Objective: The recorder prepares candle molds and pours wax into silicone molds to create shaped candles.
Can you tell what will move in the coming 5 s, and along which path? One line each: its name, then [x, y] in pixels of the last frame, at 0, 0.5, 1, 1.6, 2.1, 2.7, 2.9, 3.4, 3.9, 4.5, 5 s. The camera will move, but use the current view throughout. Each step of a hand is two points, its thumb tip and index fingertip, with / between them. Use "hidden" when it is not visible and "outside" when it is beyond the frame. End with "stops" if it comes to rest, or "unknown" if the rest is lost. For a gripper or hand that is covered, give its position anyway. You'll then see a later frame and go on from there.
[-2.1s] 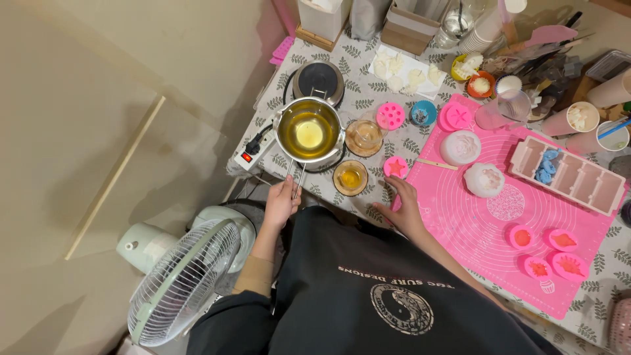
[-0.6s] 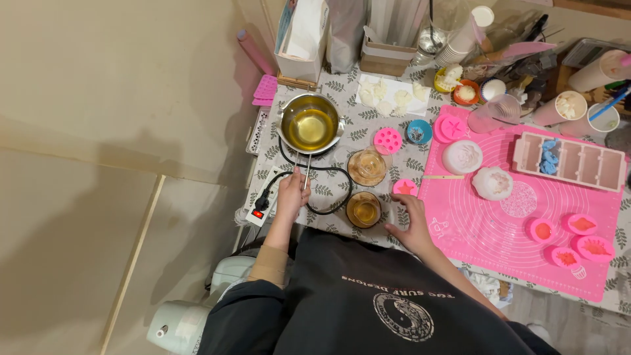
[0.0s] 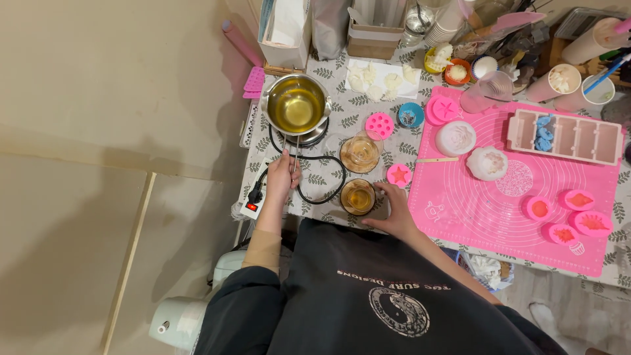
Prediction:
steel melting pot with wire handle: [297, 105] [302, 104] [310, 101] stops
small glass beaker of wax: [358, 197] [363, 198] [367, 199] [400, 206] [482, 226] [573, 236] [579, 233] [576, 229] [547, 222] [503, 213] [498, 206]
pink silicone thin-armed starfish mold: [446, 107] [446, 107] [446, 107] [446, 107] [446, 107] [439, 106] [438, 108] [445, 101] [462, 180] [451, 202] [452, 200]
left hand: [285, 150]/[296, 165] [287, 150]/[300, 159] [274, 154]/[284, 156] [299, 151]/[288, 148] [439, 121]/[449, 95] [425, 119]/[435, 92] [425, 121]/[433, 95] [436, 120]/[436, 92] [459, 197]/[455, 165] [445, 217]/[448, 187] [449, 216]/[450, 186]
right hand: [364, 222]/[376, 184] [359, 217]/[368, 187] [361, 213]/[370, 189] [388, 216]/[404, 193] [462, 236]/[490, 215] [545, 245]/[579, 226] [550, 242]/[585, 223] [549, 241]/[583, 221] [525, 232]/[552, 211] [488, 225]/[505, 201] [485, 217]/[500, 195]

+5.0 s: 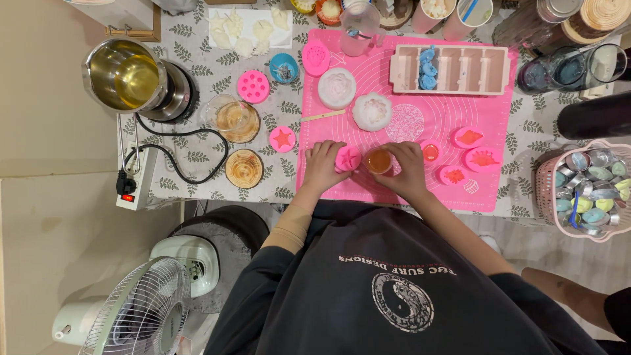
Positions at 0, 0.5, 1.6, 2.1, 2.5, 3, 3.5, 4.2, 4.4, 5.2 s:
small glass beaker of wax: [380, 161] [378, 159] [396, 165] [457, 202] [458, 211] [445, 203] [441, 200] stops
pink silicone thin-armed starfish mold: [348, 159] [350, 157] [358, 160] [420, 185] [430, 189] stops
left hand: [349, 176]/[344, 144] [349, 174]/[346, 144] [353, 179]/[352, 146] [404, 200]/[415, 171] [411, 203]/[420, 173] [405, 200]/[412, 174] stops
right hand: [375, 172]/[384, 148] [372, 168]/[378, 144] [385, 173]/[399, 150] [443, 206]/[468, 190] [444, 213]/[469, 202] [433, 208]/[455, 193] [429, 206]/[452, 188] stops

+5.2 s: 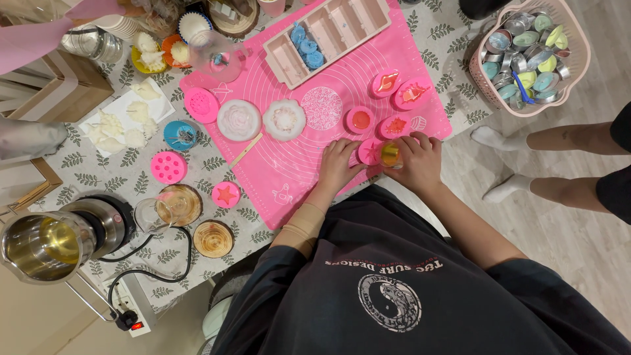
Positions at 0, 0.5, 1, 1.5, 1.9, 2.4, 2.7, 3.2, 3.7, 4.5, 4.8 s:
small glass beaker of wax: [391, 154] [391, 154] [391, 154] [392, 154] [394, 153] [401, 152] [406, 151] [410, 153] [420, 146] [394, 152] [365, 156]
left hand: [364, 168]/[359, 142] [363, 168]/[359, 142] [363, 168]/[359, 142] [364, 167]/[360, 142] [364, 168]/[360, 141] [366, 167]/[361, 139] [366, 167]/[361, 140] [365, 167]/[359, 140] [363, 166]/[357, 140] [252, 188]/[229, 172] [185, 142]/[152, 119]
right hand: [386, 167]/[396, 142] [386, 167]/[396, 141] [385, 167]/[396, 142] [385, 168]/[395, 143] [386, 165]/[398, 140] [390, 161]/[405, 139] [396, 159]/[412, 139] [398, 160]/[415, 140] [412, 154]/[430, 134] [388, 163]/[401, 139] [363, 166]/[374, 140]

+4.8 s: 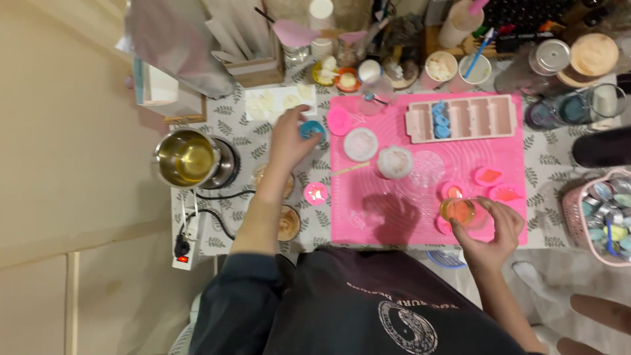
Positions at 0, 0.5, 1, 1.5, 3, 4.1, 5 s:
small glass beaker of wax: [462, 212] [447, 213] [462, 224] [500, 242] [543, 232] [536, 227] [534, 226]
pink silicone shell mold: [339, 120] [341, 116] [338, 110] [352, 108] [506, 213] [530, 210] [530, 210]
left hand: [320, 135]/[309, 109] [334, 136]/[337, 98] [334, 130]/[334, 94] [353, 129]/[347, 90] [486, 211]/[519, 191] [466, 200]/[465, 169] [461, 196]/[460, 165]
right hand: [455, 220]/[480, 202] [438, 219]/[465, 205] [454, 229]/[483, 217] [489, 247]/[524, 236] [524, 236]/[555, 225] [518, 231]/[549, 218] [521, 230]/[547, 217]

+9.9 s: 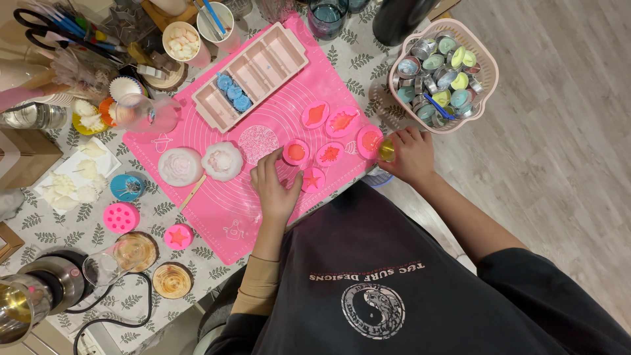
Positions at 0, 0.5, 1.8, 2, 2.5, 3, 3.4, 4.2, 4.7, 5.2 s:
small glass beaker of wax: [387, 150] [388, 148] [328, 176] [298, 187] [287, 204] [282, 208] [262, 213] [230, 218] stops
round white silicone mold: [179, 167] [179, 167] [179, 167] [179, 167] [192, 176] [183, 190] [210, 227] [214, 228] stops
left hand: [301, 174]/[280, 149] [299, 175]/[279, 151] [228, 218]/[195, 206] [213, 214]/[178, 206] [212, 191]/[163, 165] [200, 202]/[154, 185] [223, 236]/[185, 222] [231, 249]/[191, 233] [232, 249]/[196, 233] [231, 251]/[196, 233]
right hand: [382, 161]/[390, 139] [382, 159]/[393, 137] [325, 186]/[330, 160] [298, 195]/[300, 171] [285, 213]/[287, 187] [280, 218]/[281, 192] [264, 223]/[259, 198] [237, 224]/[219, 208] stops

